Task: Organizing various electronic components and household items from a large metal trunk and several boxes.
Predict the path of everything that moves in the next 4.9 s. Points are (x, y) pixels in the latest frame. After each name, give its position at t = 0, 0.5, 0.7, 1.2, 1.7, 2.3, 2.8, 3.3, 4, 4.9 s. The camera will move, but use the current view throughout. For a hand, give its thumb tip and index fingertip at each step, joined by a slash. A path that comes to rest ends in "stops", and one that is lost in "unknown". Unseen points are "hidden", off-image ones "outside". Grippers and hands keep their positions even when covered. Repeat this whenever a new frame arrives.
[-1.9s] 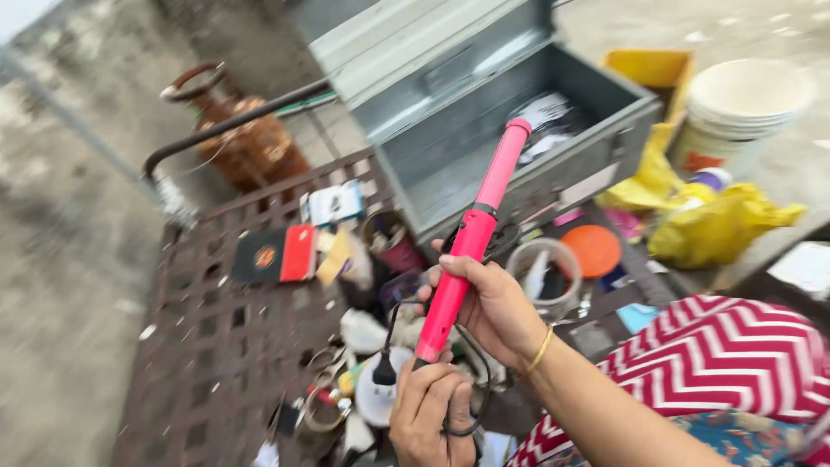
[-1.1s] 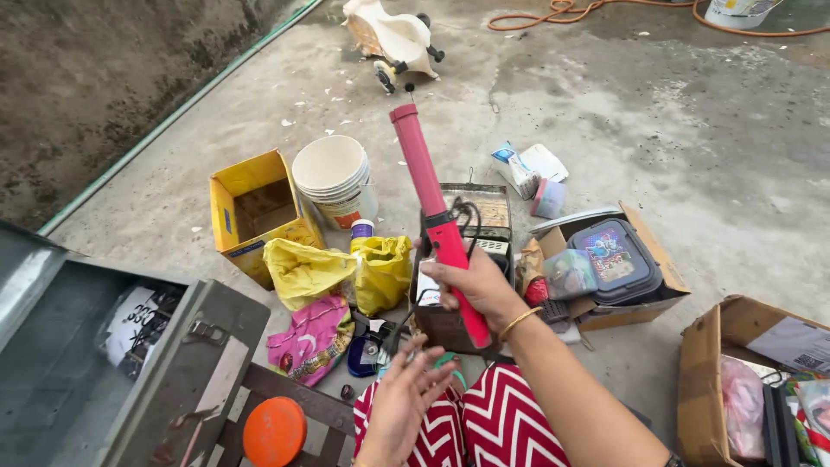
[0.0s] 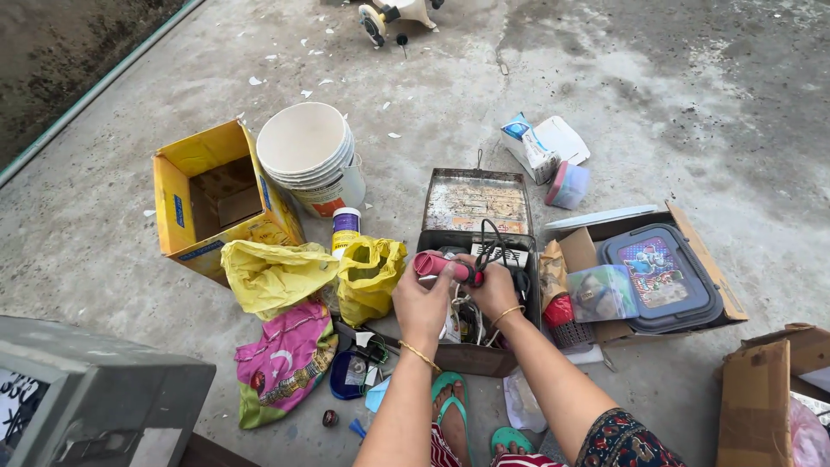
pink hair styler with black cord: (449, 269) (417, 233) (384, 284) hidden hidden hidden hidden hidden hidden hidden
coiled white cable: (462, 317) (445, 277) (400, 299) outside outside hidden hidden hidden hidden hidden
black power adapter: (373, 350) (373, 350) (373, 350) (373, 350) (373, 350) (373, 350) (373, 350) (373, 350) (342, 348) (492, 290)
left hand: (454, 267)/(439, 260) (513, 339)/(480, 283) (474, 375)/(469, 361) unknown
right hand: (458, 288)/(456, 260) (413, 281)/(418, 254) (386, 294)/(379, 253) outside unknown

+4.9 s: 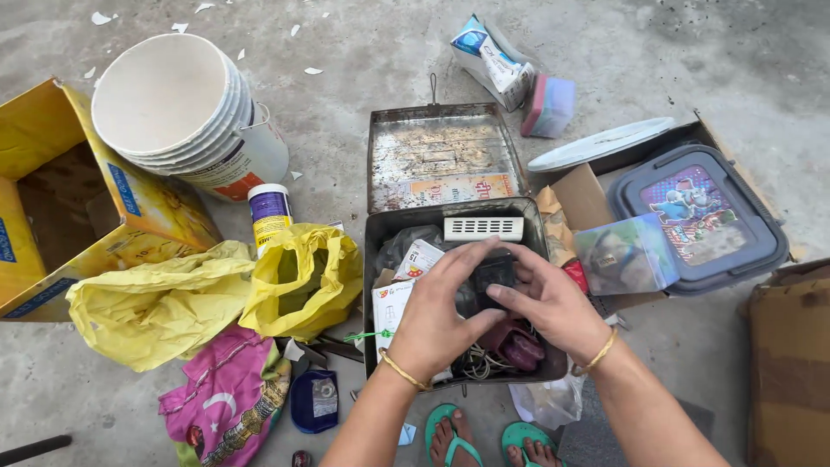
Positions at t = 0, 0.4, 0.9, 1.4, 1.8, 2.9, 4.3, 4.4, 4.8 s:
black power adapter: (493, 276) (467, 252) stops
white charger with green wire: hidden hidden hidden hidden (390, 331) (355, 291) (418, 284) stops
small rusty metal box with hinged lid: (454, 272) (454, 272) (451, 268) (476, 271) (461, 290) (461, 290) (456, 261) (445, 250) (439, 236)
small bright yellow plastic bag: (302, 280) (302, 280) (302, 280) (302, 280) (302, 280) (302, 280) (300, 277) (302, 274) (299, 253)
crumpled brown paper: (356, 345) (356, 345) (356, 345) (361, 326) (356, 341) (321, 365) stops
left hand: (490, 318)/(479, 238) (380, 351)/(316, 304) (286, 383)/(286, 362) (397, 368)/(388, 327) (396, 353)/(388, 347) (369, 298)/(345, 297) (294, 302)/(279, 275) (269, 288)/(266, 268) (279, 237)/(279, 225)
right hand: (492, 290)/(489, 247) (488, 273)/(498, 223) (427, 378)/(432, 340) (502, 373)/(502, 350) (509, 266)/(500, 284) (475, 290)/(476, 294) (457, 366)/(440, 323) (427, 348)/(425, 311) (411, 315)/(433, 283)

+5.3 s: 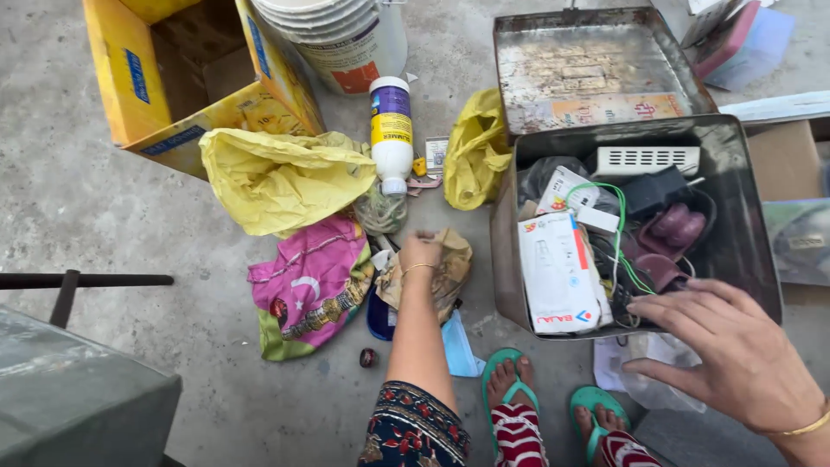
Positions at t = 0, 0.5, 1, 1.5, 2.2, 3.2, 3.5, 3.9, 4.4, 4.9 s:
small rusty metal box with hinged lid: (635, 214) (587, 216) (608, 212) stops
large pale yellow carry bag: (285, 178) (285, 178) (285, 178) (285, 178) (285, 178) (285, 178) (265, 187) (315, 212) (332, 237) (326, 229)
crumpled brown paper: (434, 270) (450, 322) stops
crumpled clear plastic bag: (661, 370) (661, 370) (661, 370) (749, 354) (650, 359) (634, 348) stops
blue face mask: (460, 348) (460, 348) (460, 348) (460, 348) (462, 388) (447, 388) stops
pink printed cloth: (311, 285) (311, 285) (311, 285) (311, 285) (311, 285) (257, 307) (278, 326) stops
left hand: (446, 246)/(431, 238) (489, 331)/(474, 284) (453, 340)/(453, 323) (413, 328)/(399, 315) (493, 367)/(497, 365) (273, 300)/(262, 297) (316, 236)/(316, 230) (325, 286)/(327, 283) (354, 334)/(342, 313) (372, 325)/(379, 321)
right hand: (638, 357)/(644, 303) (706, 346)/(711, 332) (670, 396)/(725, 353) (764, 368)/(761, 356) (645, 379)/(665, 367) (578, 211)/(575, 202) (571, 213)/(574, 200) (571, 213)/(577, 200) (560, 219)/(563, 206) (487, 191)/(494, 166)

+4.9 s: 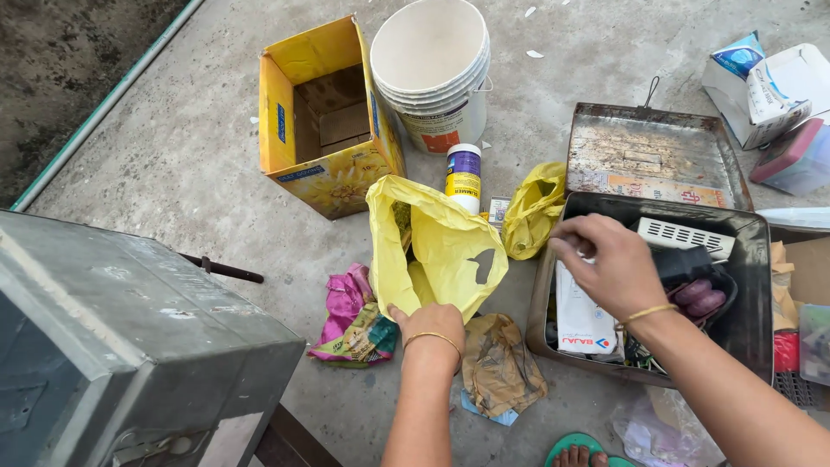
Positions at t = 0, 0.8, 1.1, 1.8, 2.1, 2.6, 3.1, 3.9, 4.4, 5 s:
large pale yellow carry bag: (434, 253) (413, 177) (735, 101) outside outside outside outside outside outside outside
folded colourful printed paper: hidden (412, 185) (567, 153) (792, 265) (761, 283) (829, 294) outside outside outside outside
left hand: (442, 336)/(446, 335) (470, 252)/(458, 228) (592, 385)/(420, 314) outside outside outside outside outside outside outside
right hand: (550, 249)/(559, 232) (458, 48)/(437, 50) unknown

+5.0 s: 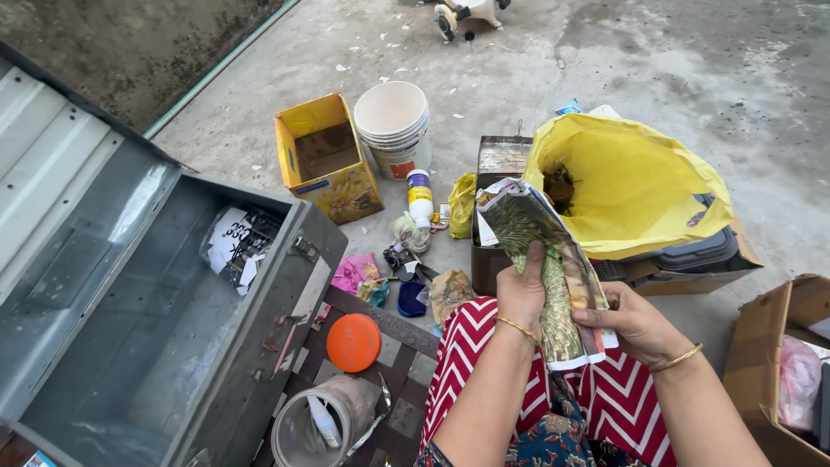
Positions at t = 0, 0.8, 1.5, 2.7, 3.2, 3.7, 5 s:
large pale yellow carry bag: (625, 185) (621, 181) (571, 188) (636, 185) (567, 172) (587, 176) (556, 199)
folded colourful printed paper: (547, 270) (396, 246) (389, 250) stops
left hand: (536, 242)/(553, 258) (466, 210)/(445, 211) (525, 198)/(516, 197) (549, 195)/(527, 206) (506, 184)/(500, 171) (578, 215)/(570, 178) (581, 220)/(563, 204)
right hand: (574, 318)/(565, 313) (608, 252)/(608, 247) (616, 206)/(654, 178) (706, 208)/(770, 171) (637, 225)/(680, 173) (590, 208)/(600, 201) (587, 237)/(598, 231)

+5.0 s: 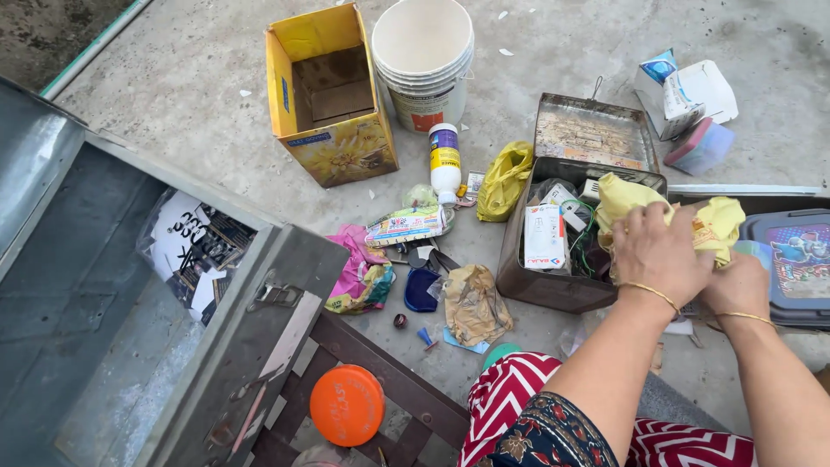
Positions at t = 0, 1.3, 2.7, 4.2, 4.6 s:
large pale yellow carry bag: (668, 218) (605, 196) (663, 227) (806, 236) (806, 236)
translucent plastic container: (752, 259) (752, 259) outside (692, 257) (709, 208)
left hand: (709, 262)/(680, 229) (614, 268)/(592, 233) (620, 284)/(647, 221) (604, 228)/(600, 235) (635, 205)/(603, 214)
right hand: (687, 266)/(702, 259) (613, 265)/(617, 217) (711, 252)/(720, 242) (651, 293)/(663, 249) (679, 305)/(706, 266)

